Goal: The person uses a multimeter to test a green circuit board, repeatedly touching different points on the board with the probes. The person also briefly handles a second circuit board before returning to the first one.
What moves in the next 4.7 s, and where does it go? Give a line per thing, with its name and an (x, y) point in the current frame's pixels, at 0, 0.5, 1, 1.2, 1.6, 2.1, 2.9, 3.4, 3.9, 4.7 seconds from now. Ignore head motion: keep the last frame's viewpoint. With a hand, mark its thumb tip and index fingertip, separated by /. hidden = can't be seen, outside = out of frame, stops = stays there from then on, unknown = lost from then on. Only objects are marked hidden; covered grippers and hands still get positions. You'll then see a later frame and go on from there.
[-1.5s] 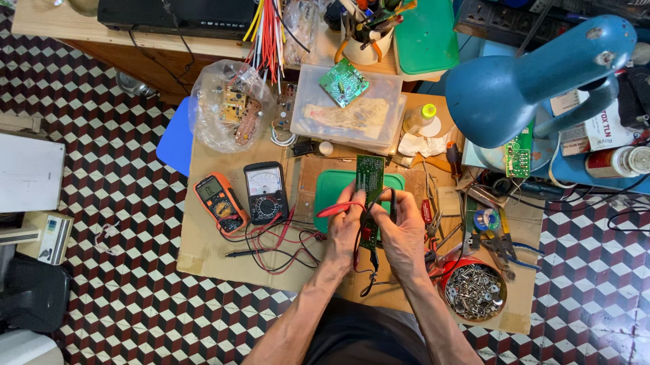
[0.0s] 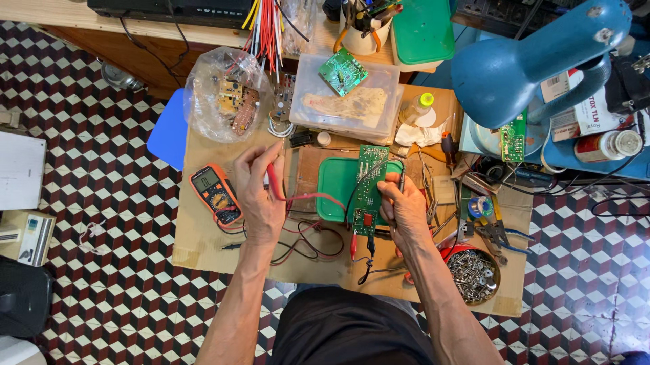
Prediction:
red multimeter probe: (273, 179) (320, 177) (328, 175) (331, 175) (335, 175) (331, 171) (335, 168) (347, 179) (329, 168) (330, 178)
black multimeter probe: (402, 182) (402, 182) (402, 182) (403, 181) (404, 182) (470, 234) (428, 188) (416, 198) (419, 196) (417, 184)
left hand: (283, 162)/(276, 143) (338, 173)/(342, 165) (351, 175)/(349, 170) (355, 175)/(357, 175) (360, 177)/(362, 180) (356, 172)/(357, 172) (362, 174)/(361, 175) (351, 188)/(354, 170) (337, 166)/(343, 154) (353, 180)/(350, 170)
right hand: (382, 184)/(383, 179) (383, 183)/(384, 177) (384, 182)/(384, 176) (385, 182)/(385, 176) (387, 180)/(386, 175) (462, 218)/(457, 232) (419, 184)/(414, 177) (405, 194)/(409, 180) (405, 189)/(407, 181) (398, 178)/(400, 173)

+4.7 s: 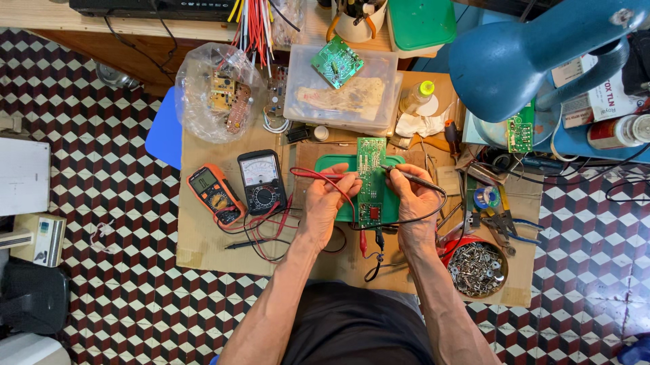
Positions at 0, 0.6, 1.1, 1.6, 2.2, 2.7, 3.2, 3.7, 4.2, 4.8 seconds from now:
red multimeter probe: (325, 176) (330, 171) (332, 170) (334, 168) (335, 168) (338, 170) (337, 169) (337, 171) (338, 171) (348, 166)
left hand: (348, 178)/(346, 167) (357, 171)/(358, 169) (357, 165)/(360, 167) (357, 165)/(361, 167) (359, 165)/(362, 169) (365, 168)/(362, 171) (360, 167)/(360, 170) (361, 168)/(363, 171) (363, 169)/(364, 172) (368, 166)/(368, 168)

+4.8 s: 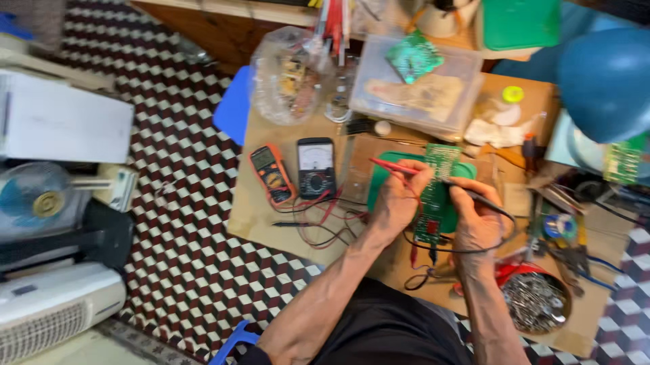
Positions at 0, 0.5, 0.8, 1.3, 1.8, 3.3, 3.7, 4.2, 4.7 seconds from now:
red multimeter probe: (400, 168) (397, 167) (396, 166) (397, 166) (394, 165) (384, 161) stops
black multimeter probe: (476, 197) (468, 194) (468, 193) (467, 194) stops
left hand: (423, 171)/(422, 173) (423, 170)/(420, 172) (422, 171)/(421, 173) (422, 171)/(420, 172) (420, 169)/(418, 172) (411, 164)/(410, 168) (413, 164)/(409, 167) (415, 165)/(411, 170) (415, 166)/(413, 170)
right hand: (454, 187)/(457, 180) (450, 188)/(455, 180) (450, 189)/(453, 181) (449, 188)/(453, 181) (448, 189)/(452, 181) (441, 186)/(444, 178) stops

